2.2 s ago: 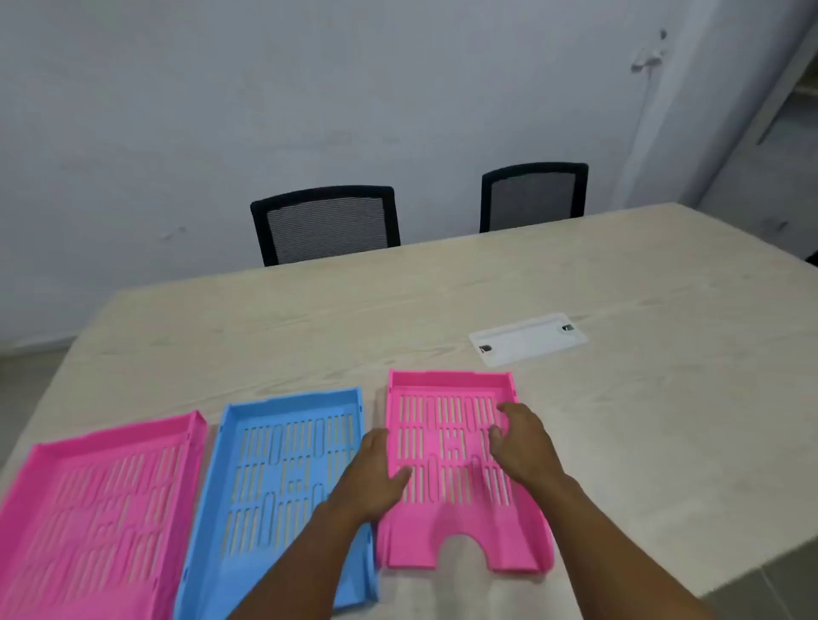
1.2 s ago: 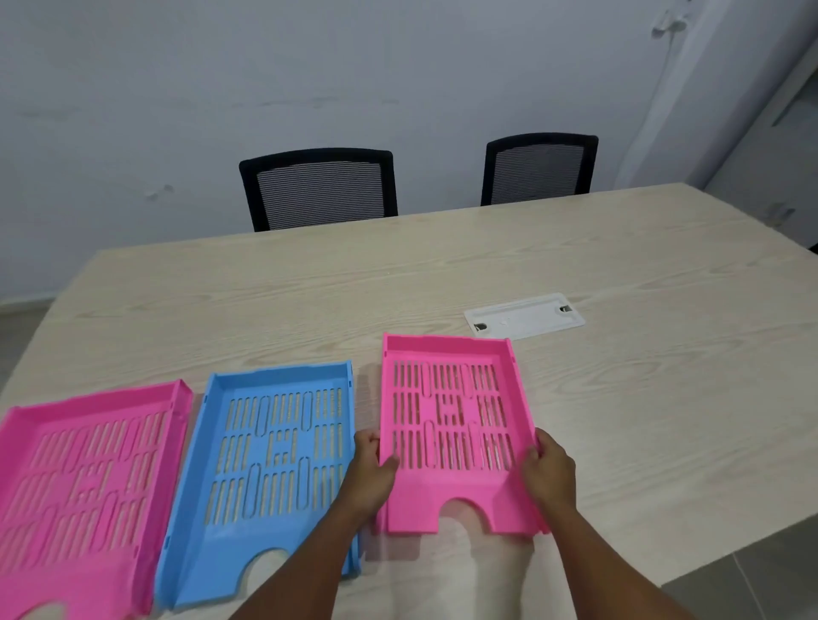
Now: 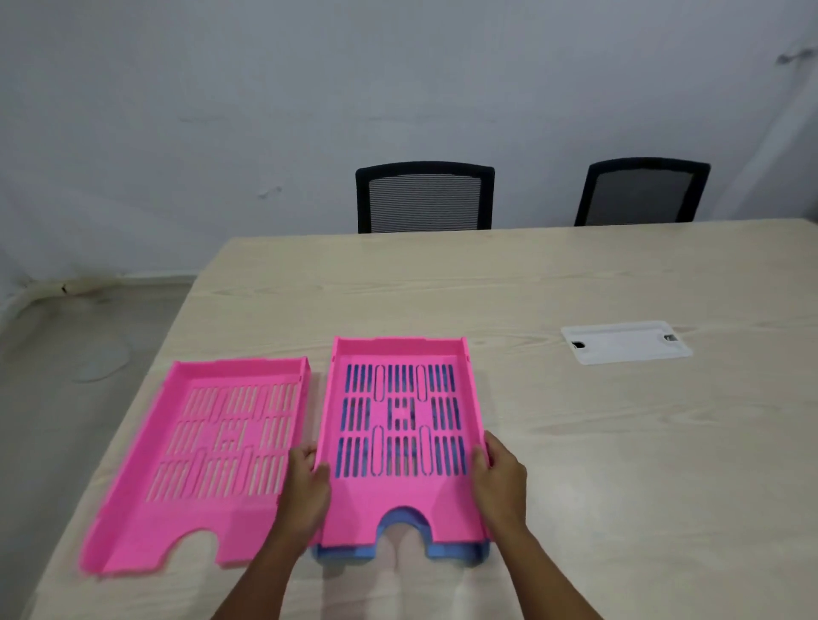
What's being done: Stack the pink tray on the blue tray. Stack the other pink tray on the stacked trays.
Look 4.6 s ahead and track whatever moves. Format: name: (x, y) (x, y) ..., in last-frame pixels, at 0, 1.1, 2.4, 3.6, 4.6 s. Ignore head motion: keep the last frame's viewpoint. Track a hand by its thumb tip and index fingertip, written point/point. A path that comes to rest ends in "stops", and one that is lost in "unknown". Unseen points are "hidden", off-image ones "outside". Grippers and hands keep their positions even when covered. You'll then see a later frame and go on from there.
pink slotted paper tray: (401, 428) (425, 428) stops
pink slotted paper tray: (222, 450) (222, 450) (224, 469) (420, 407) (428, 414)
left hand: (323, 464)/(323, 451) (349, 454)/(333, 427) (98, 536)/(122, 523) (333, 446)/(330, 418) (364, 423)/(342, 405)
right hand: (482, 450)/(467, 454) (489, 420)/(492, 395) (279, 495)/(279, 487) (507, 426)/(507, 432) (511, 419)/(514, 408)

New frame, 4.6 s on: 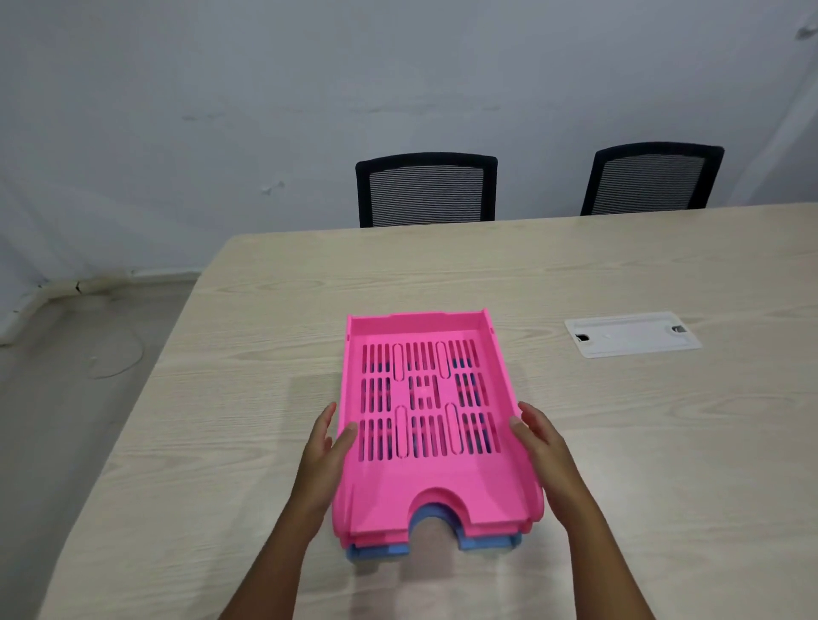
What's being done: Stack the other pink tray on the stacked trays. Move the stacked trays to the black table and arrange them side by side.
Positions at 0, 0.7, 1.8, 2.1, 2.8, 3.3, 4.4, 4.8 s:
pink slotted paper tray: (428, 426) (424, 431) outside outside outside outside outside outside
blue slotted paper tray: (428, 446) (426, 449) outside outside outside outside outside outside
pink slotted paper tray: (427, 409) (423, 415) outside outside hidden hidden outside outside
left hand: (358, 420)/(338, 402) (361, 444)/(371, 439) outside unknown
right hand: (507, 415)/(513, 403) (500, 423)/(477, 429) outside outside outside outside outside outside

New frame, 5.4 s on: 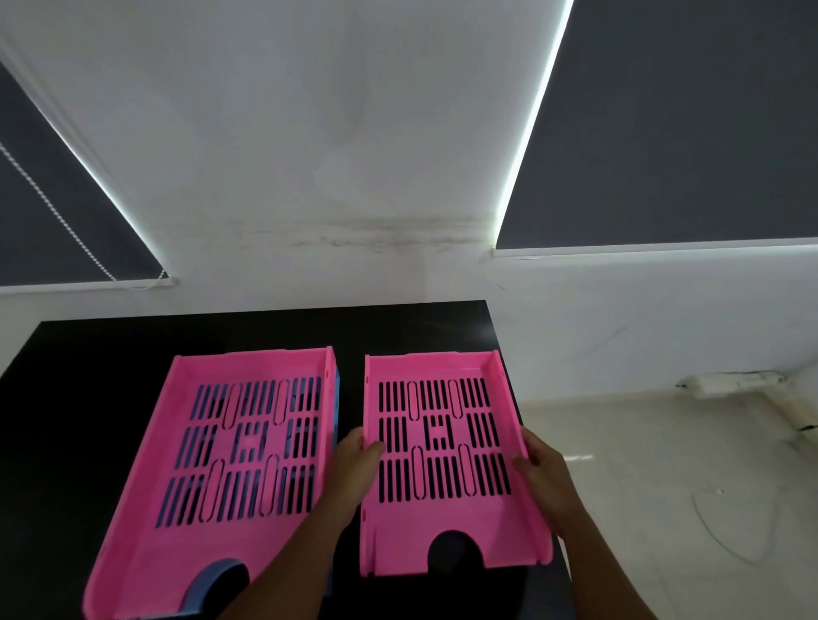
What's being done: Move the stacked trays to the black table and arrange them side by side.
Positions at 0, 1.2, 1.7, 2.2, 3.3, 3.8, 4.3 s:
pink slotted paper tray: (245, 460) (280, 453) (217, 422) (120, 461) (131, 474) stops
pink slotted paper tray: (442, 450) (420, 448) stops
left hand: (386, 449)/(378, 434) (131, 472)/(117, 440) (6, 464)/(27, 431) outside (55, 469)/(49, 434) (163, 508)/(132, 452) (171, 501)/(158, 454)
right hand: (509, 449)/(497, 429) (310, 458)/(325, 427) (209, 432)/(195, 424) (67, 471)/(65, 450) (180, 442)/(191, 423) (316, 484)/(376, 457) (321, 474)/(355, 439)

